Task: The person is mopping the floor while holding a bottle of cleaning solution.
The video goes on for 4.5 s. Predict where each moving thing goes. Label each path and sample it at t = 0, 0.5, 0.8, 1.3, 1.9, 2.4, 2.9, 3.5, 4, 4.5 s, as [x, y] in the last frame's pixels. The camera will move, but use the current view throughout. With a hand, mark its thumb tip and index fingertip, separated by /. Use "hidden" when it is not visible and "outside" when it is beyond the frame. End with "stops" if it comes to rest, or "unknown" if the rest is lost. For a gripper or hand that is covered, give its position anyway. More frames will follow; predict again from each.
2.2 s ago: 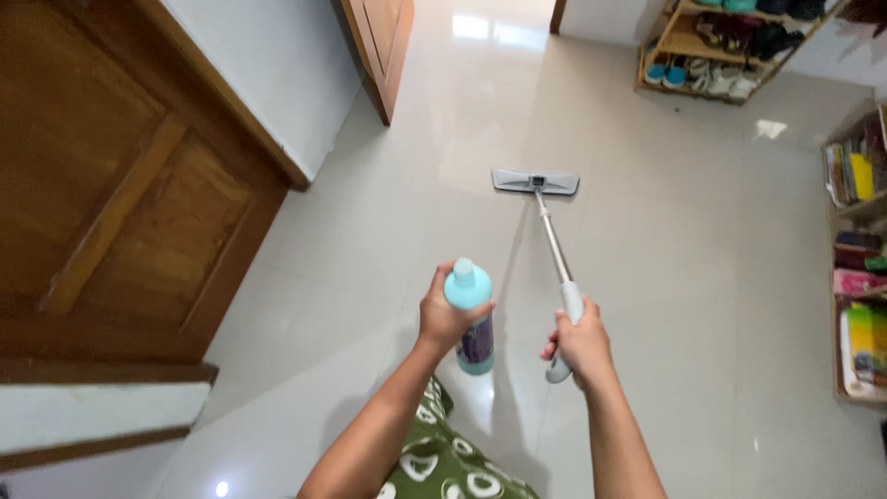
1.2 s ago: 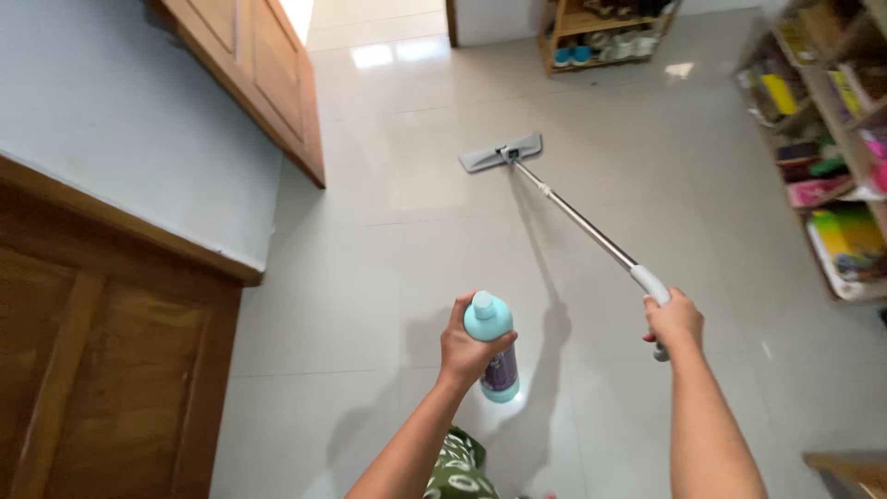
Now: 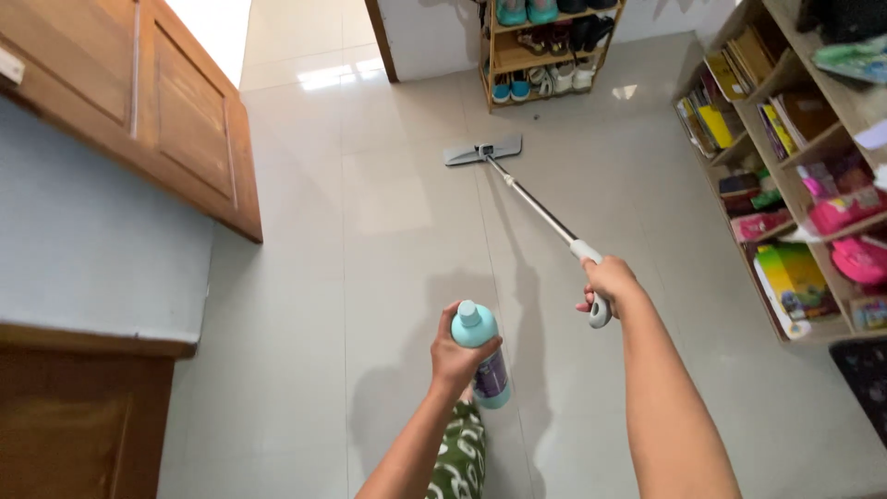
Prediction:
flat mop with metal handle: [529, 201] [487, 137] [490, 135] [562, 316] [589, 433] [527, 267] [504, 223] [548, 394] [521, 372] [497, 225]
turquoise cleaning solution bottle: [481, 355] [453, 248] [450, 265] [510, 406] outside [471, 420] [460, 364] [508, 472] [502, 464] [462, 354]
left hand: [498, 341]/[466, 305] [469, 240]/[443, 215] [466, 256]/[439, 229] [527, 387]/[491, 347] [539, 487]/[493, 431] [490, 403]/[454, 364] [478, 351]/[444, 317] [532, 454]/[492, 401] [524, 446]/[478, 397] [483, 339]/[448, 305]
right hand: [584, 260]/[588, 270] [525, 201]/[517, 210] [531, 189]/[523, 194] [638, 419]/[629, 432] outside [566, 336]/[581, 334] [523, 314]/[540, 307] outside/[634, 480] [558, 427]/[556, 415] [512, 273]/[511, 267]

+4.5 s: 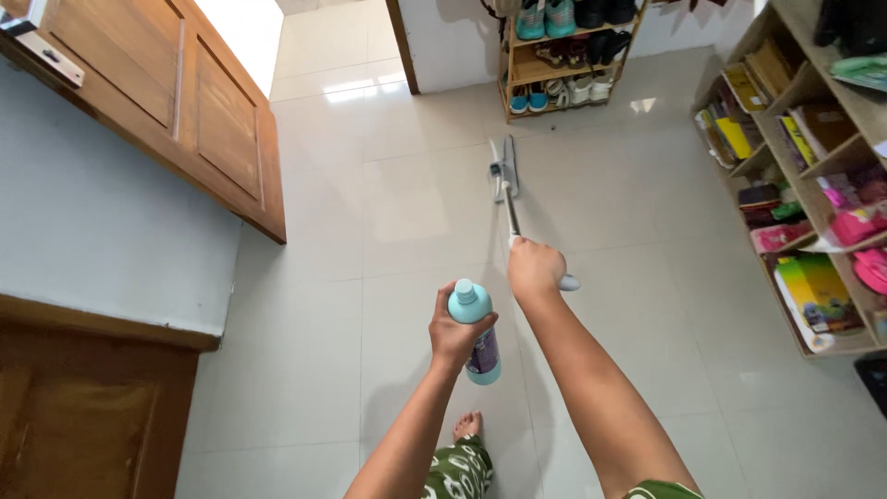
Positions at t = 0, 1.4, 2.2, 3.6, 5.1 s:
flat mop with metal handle: [510, 212] [532, 382] [490, 143] [601, 346] [627, 214]
turquoise cleaning solution bottle: [475, 331] [522, 450] [464, 261] [509, 446] [560, 275]
left hand: [495, 317]/[463, 286] [545, 429]/[500, 383] [481, 248]/[449, 227] [528, 428]/[488, 381] [577, 259]/[549, 228]
right hand: [524, 258]/[523, 253] [591, 453]/[587, 440] [534, 196]/[535, 191] [724, 456]/[726, 449] [709, 295]/[732, 289]

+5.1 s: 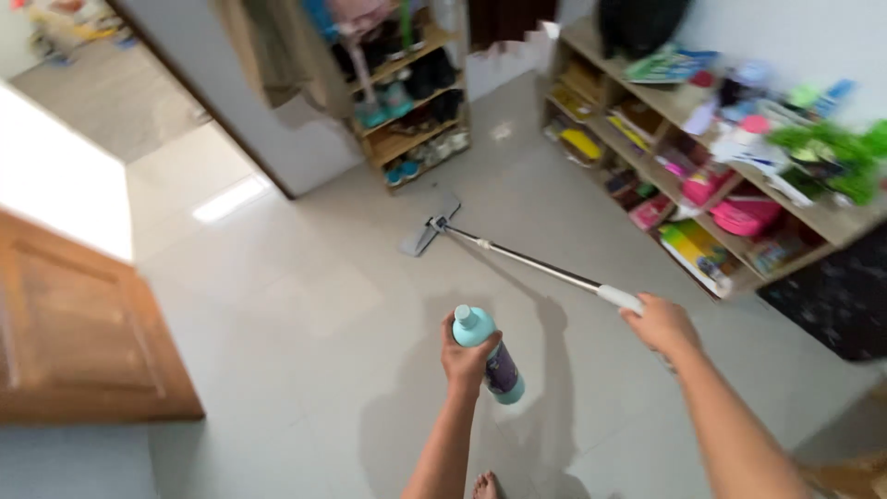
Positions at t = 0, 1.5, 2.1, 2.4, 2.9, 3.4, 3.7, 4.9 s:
flat mop with metal handle: [527, 259] [670, 234] [568, 146] [589, 161] [712, 210] [614, 149] [591, 131] [561, 123]
turquoise cleaning solution bottle: [489, 356] [665, 288] [584, 257] [591, 253] [653, 254] [622, 228] [575, 202] [555, 167]
left hand: [498, 334]/[461, 311] [675, 269]/[634, 248] [597, 245]/[559, 225] [603, 239]/[569, 221] [661, 231]/[619, 214] [632, 211]/[589, 194] [583, 187]/[546, 171] [567, 156]/[536, 142]
right hand: [624, 310]/[639, 295] [797, 309]/[808, 299] [604, 206]/[615, 201] [644, 228]/[654, 222] [850, 288]/[832, 264] [654, 216]/[648, 193] [629, 188]/[633, 181] [591, 191]/[603, 191]

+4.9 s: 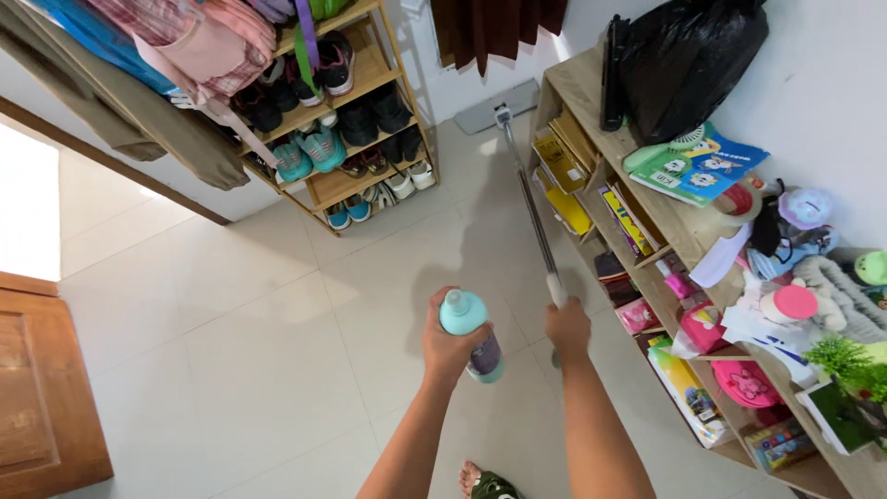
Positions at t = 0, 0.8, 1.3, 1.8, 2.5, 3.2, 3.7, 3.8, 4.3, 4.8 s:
flat mop with metal handle: [529, 205] [529, 205] [520, 278] [516, 276] [546, 221] [532, 212] [556, 326] [569, 359] outside outside
turquoise cleaning solution bottle: [473, 338] [458, 351] [464, 409] [482, 474] [465, 407] [469, 414] outside outside outside outside
left hand: [491, 327]/[457, 291] [476, 340]/[444, 305] [482, 399]/[448, 359] [495, 461]/[463, 420] [475, 396]/[448, 366] [480, 405]/[452, 372] outside outside outside outside
right hand: [551, 304]/[567, 303] [546, 293]/[555, 301] [562, 398]/[571, 395] [549, 390]/[561, 397] [599, 339]/[624, 335] [551, 297]/[567, 295] [622, 464]/[638, 450] [634, 498]/[650, 489] outside outside

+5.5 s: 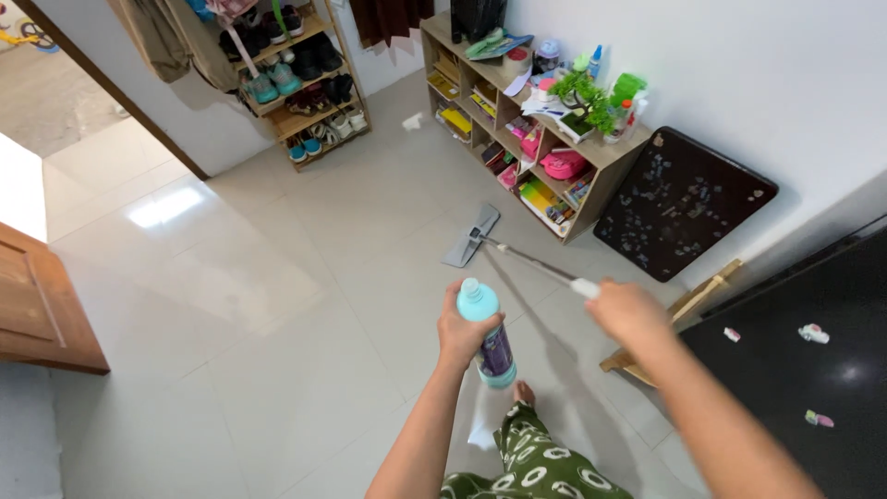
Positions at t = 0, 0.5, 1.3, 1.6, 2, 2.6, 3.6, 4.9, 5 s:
flat mop with metal handle: [527, 259] [508, 211] [519, 194] [525, 220] [575, 283] [534, 232] [548, 168] [509, 118] [495, 109]
turquoise cleaning solution bottle: [488, 334] [495, 294] [505, 281] [501, 300] [499, 342] [515, 329] [524, 258] [496, 213] [483, 218]
left hand: [501, 315]/[466, 284] [503, 273]/[464, 255] [511, 260]/[468, 247] [511, 280]/[472, 258] [513, 322]/[478, 293] [529, 312]/[498, 287] [536, 244]/[506, 225] [500, 199]/[473, 186] [489, 203]/[461, 190]
right hand: [590, 304]/[605, 297] [530, 240]/[531, 238] [569, 228]/[570, 226] [581, 270]/[588, 262] [668, 334]/[671, 326] [600, 282]/[606, 274] [629, 195]/[627, 196] [551, 136]/[552, 137] [531, 123]/[530, 128]

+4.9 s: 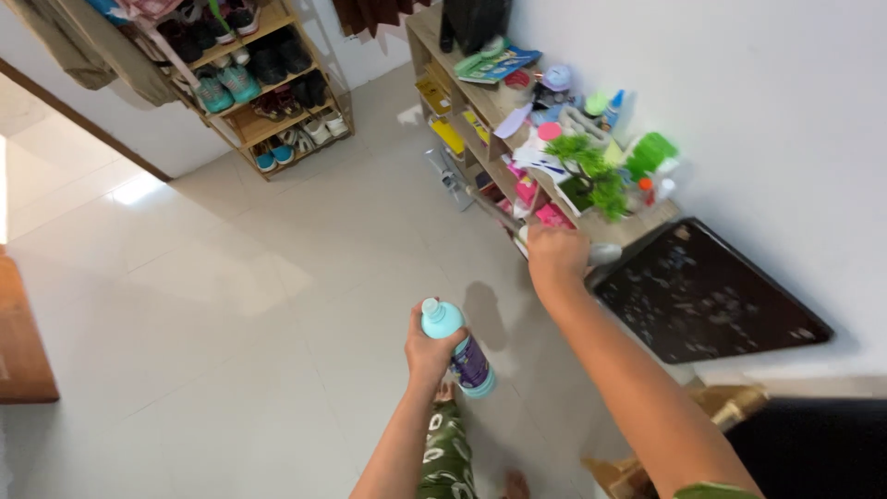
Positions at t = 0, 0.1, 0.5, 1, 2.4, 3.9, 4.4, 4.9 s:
flat mop with metal handle: [492, 209] [477, 191] [437, 175] [449, 231] [422, 362] outside outside outside
turquoise cleaning solution bottle: [459, 348] [445, 345] [403, 297] [401, 342] outside outside outside outside
left hand: [466, 332]/[435, 303] [455, 326]/[422, 300] [410, 287]/[388, 263] [407, 328]/[386, 301] [314, 491]/[304, 442] outside outside outside
right hand: [544, 242]/[547, 241] [522, 216]/[521, 220] [473, 241]/[476, 232] [492, 326]/[499, 309] [438, 459]/[437, 480] outside outside outside

